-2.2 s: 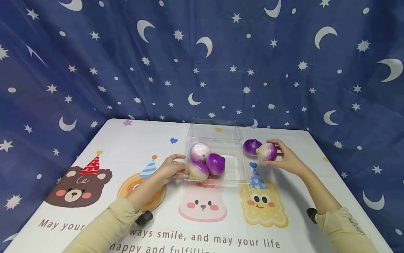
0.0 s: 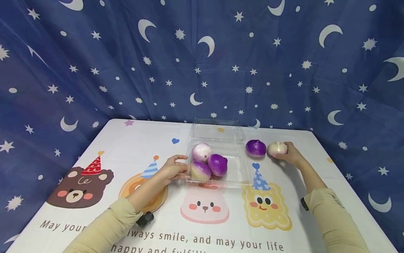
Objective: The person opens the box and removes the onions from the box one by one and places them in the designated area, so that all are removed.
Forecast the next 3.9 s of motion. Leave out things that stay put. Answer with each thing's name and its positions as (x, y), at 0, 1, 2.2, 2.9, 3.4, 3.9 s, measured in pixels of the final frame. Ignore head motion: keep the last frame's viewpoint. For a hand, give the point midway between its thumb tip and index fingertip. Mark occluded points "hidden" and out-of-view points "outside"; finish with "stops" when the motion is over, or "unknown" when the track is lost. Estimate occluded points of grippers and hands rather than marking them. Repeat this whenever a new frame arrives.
right hand: (278, 149) (277, 150) (275, 141) (252, 141) (238, 146) (229, 152)

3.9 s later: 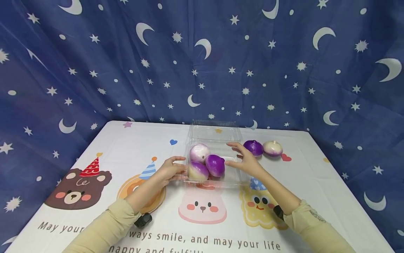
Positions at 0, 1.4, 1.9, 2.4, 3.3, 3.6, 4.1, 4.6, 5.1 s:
dark purple onion: (215, 165) (215, 164) (216, 165) (218, 162) (230, 158) (236, 158) (249, 160) (266, 155) (280, 154)
right hand: (226, 153) (216, 162) (215, 162) (218, 160) (230, 157) (235, 157) (248, 160) (267, 156) (280, 154)

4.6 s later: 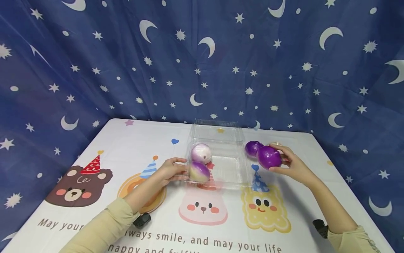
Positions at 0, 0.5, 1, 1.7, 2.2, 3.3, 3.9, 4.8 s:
dark purple onion: (269, 157) (283, 155) (293, 152) (298, 147) (296, 149) stops
right hand: (269, 157) (283, 156) (292, 152) (298, 145) (296, 148) (295, 149) (294, 141) (247, 140)

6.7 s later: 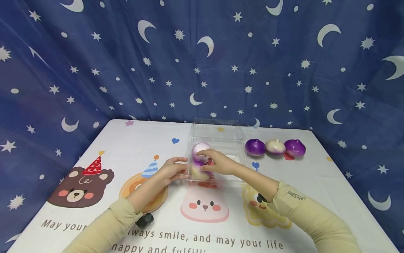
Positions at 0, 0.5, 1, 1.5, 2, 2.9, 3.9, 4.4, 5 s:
cream and purple onion: (199, 171) (200, 170) (200, 170) (201, 168) (208, 162) (226, 153) (247, 151) (257, 153) (264, 160)
right hand: (198, 161) (195, 164) (195, 167) (198, 163) (205, 157) (225, 149) (248, 147) (257, 152) (263, 158)

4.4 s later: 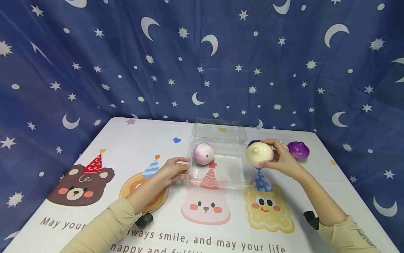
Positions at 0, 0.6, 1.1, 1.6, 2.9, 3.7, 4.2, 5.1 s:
cream and purple onion: (260, 155) (267, 162) (264, 168) (263, 170) (268, 170) stops
right hand: (260, 154) (266, 160) (265, 165) (265, 168) (267, 161) (247, 146) (223, 147) (201, 143)

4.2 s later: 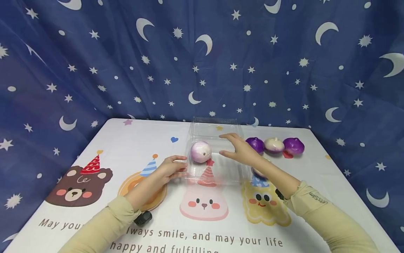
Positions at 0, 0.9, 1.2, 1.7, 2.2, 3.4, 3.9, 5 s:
lilac and white onion: (201, 152) (201, 152) (201, 152) (200, 152) (200, 153) (202, 151) (203, 147) (220, 149)
right hand: (219, 144) (198, 141) (196, 143) (196, 147) (195, 151) (199, 149) (202, 146) (221, 150)

